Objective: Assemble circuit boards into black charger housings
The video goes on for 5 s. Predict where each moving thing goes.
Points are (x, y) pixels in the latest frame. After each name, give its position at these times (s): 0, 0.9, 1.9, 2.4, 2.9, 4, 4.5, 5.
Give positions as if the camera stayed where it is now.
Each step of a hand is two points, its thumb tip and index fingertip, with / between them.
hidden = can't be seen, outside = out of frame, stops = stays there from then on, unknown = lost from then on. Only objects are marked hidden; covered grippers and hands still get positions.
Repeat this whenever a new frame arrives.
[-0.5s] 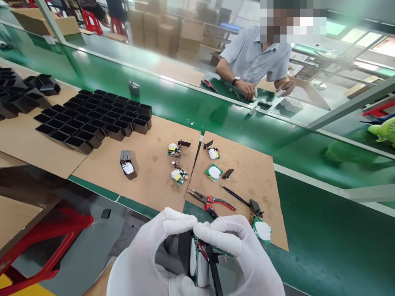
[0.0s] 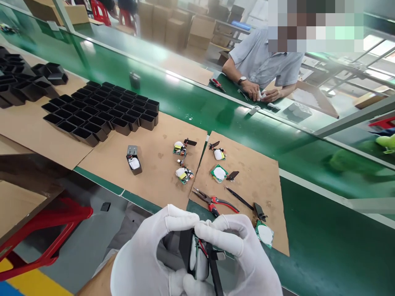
black charger housing: (186, 249) (191, 250) (180, 224) (195, 221) (192, 223) (174, 200) (182, 196) (182, 196)
green circuit board with wires: (197, 254) (200, 253) (194, 216) hidden hidden hidden hidden hidden
left hand: (202, 283)/(199, 225) (208, 281)/(205, 218) (185, 223)/(187, 202) (189, 234)/(183, 206) (200, 238)/(192, 207) (177, 208)/(168, 191) (221, 221)/(231, 222) (229, 244)/(230, 253)
right hand: (197, 235)/(196, 220) (199, 274)/(210, 234) (189, 229)/(195, 217) unknown

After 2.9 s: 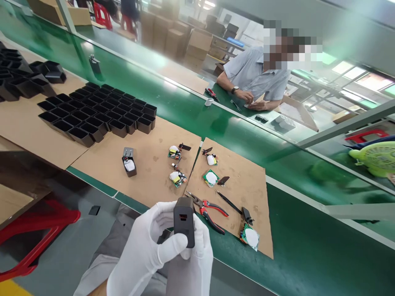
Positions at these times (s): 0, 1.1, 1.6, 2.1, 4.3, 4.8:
black charger housing: (184, 223) (167, 202) (175, 198) stops
left hand: (191, 236)/(184, 208) (169, 210)/(161, 193) (211, 221)/(219, 222) (217, 244)/(218, 253) outside/(216, 284) (179, 201)/(171, 191)

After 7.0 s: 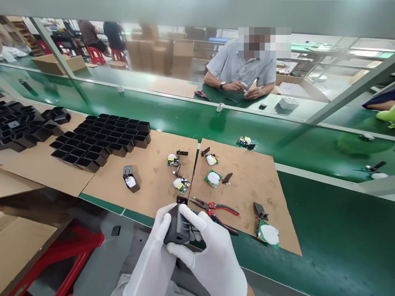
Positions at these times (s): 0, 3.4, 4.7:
black charger housing: (178, 226) (178, 233) (170, 223)
black tweezers: (197, 231) (220, 264) (207, 245)
left hand: (164, 214)/(185, 211) (184, 244)/(170, 221) (175, 229)/(162, 212)
right hand: (170, 240)/(179, 205) (206, 242)/(195, 249) (198, 233)/(187, 224)

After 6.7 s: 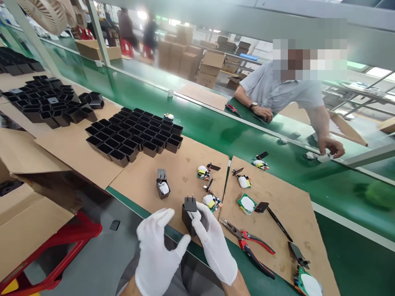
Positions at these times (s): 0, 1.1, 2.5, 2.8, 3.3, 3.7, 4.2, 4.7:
black charger housing: (191, 219) (197, 227) (196, 224) (193, 223) stops
left hand: (179, 229)/(173, 214) (184, 229)/(189, 215) (193, 224)/(193, 210) (193, 224)/(190, 208) (193, 224)/(194, 211) (193, 222)/(196, 213) (190, 227)/(197, 214) (191, 225)/(194, 211)
right hand: (191, 215)/(187, 203) (196, 230)/(197, 220) (202, 224)/(204, 215) (204, 227)/(199, 215) (207, 228)/(198, 216) (200, 227)/(198, 216) (203, 234)/(199, 224) (201, 231)/(196, 222)

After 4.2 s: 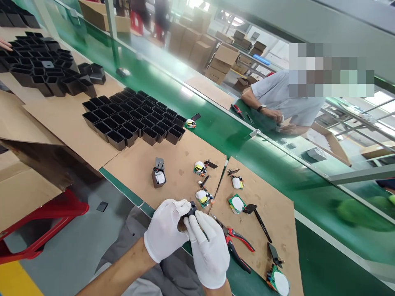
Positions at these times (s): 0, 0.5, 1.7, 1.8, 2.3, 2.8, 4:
left hand: (182, 218)/(192, 207) (184, 216)/(189, 204) (181, 217)/(184, 208) (179, 217)/(183, 206) (182, 221)/(187, 208) (176, 218)/(181, 201) (177, 218)/(183, 207)
right hand: (193, 225)/(192, 216) (191, 223)/(190, 214) (183, 227)/(183, 217) (183, 225)/(186, 216) (191, 230)/(194, 216) (186, 226)/(188, 215) (184, 223)/(183, 211)

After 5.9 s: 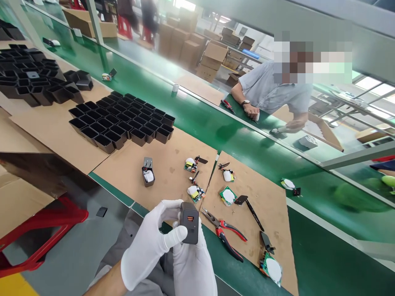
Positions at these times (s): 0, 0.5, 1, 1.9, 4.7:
black charger housing: (189, 223) (184, 224) (182, 219) (181, 219) outside
left hand: (189, 227)/(183, 204) (190, 246)/(182, 204) (175, 216)/(169, 199) (182, 223)/(183, 206) (239, 283)/(258, 280)

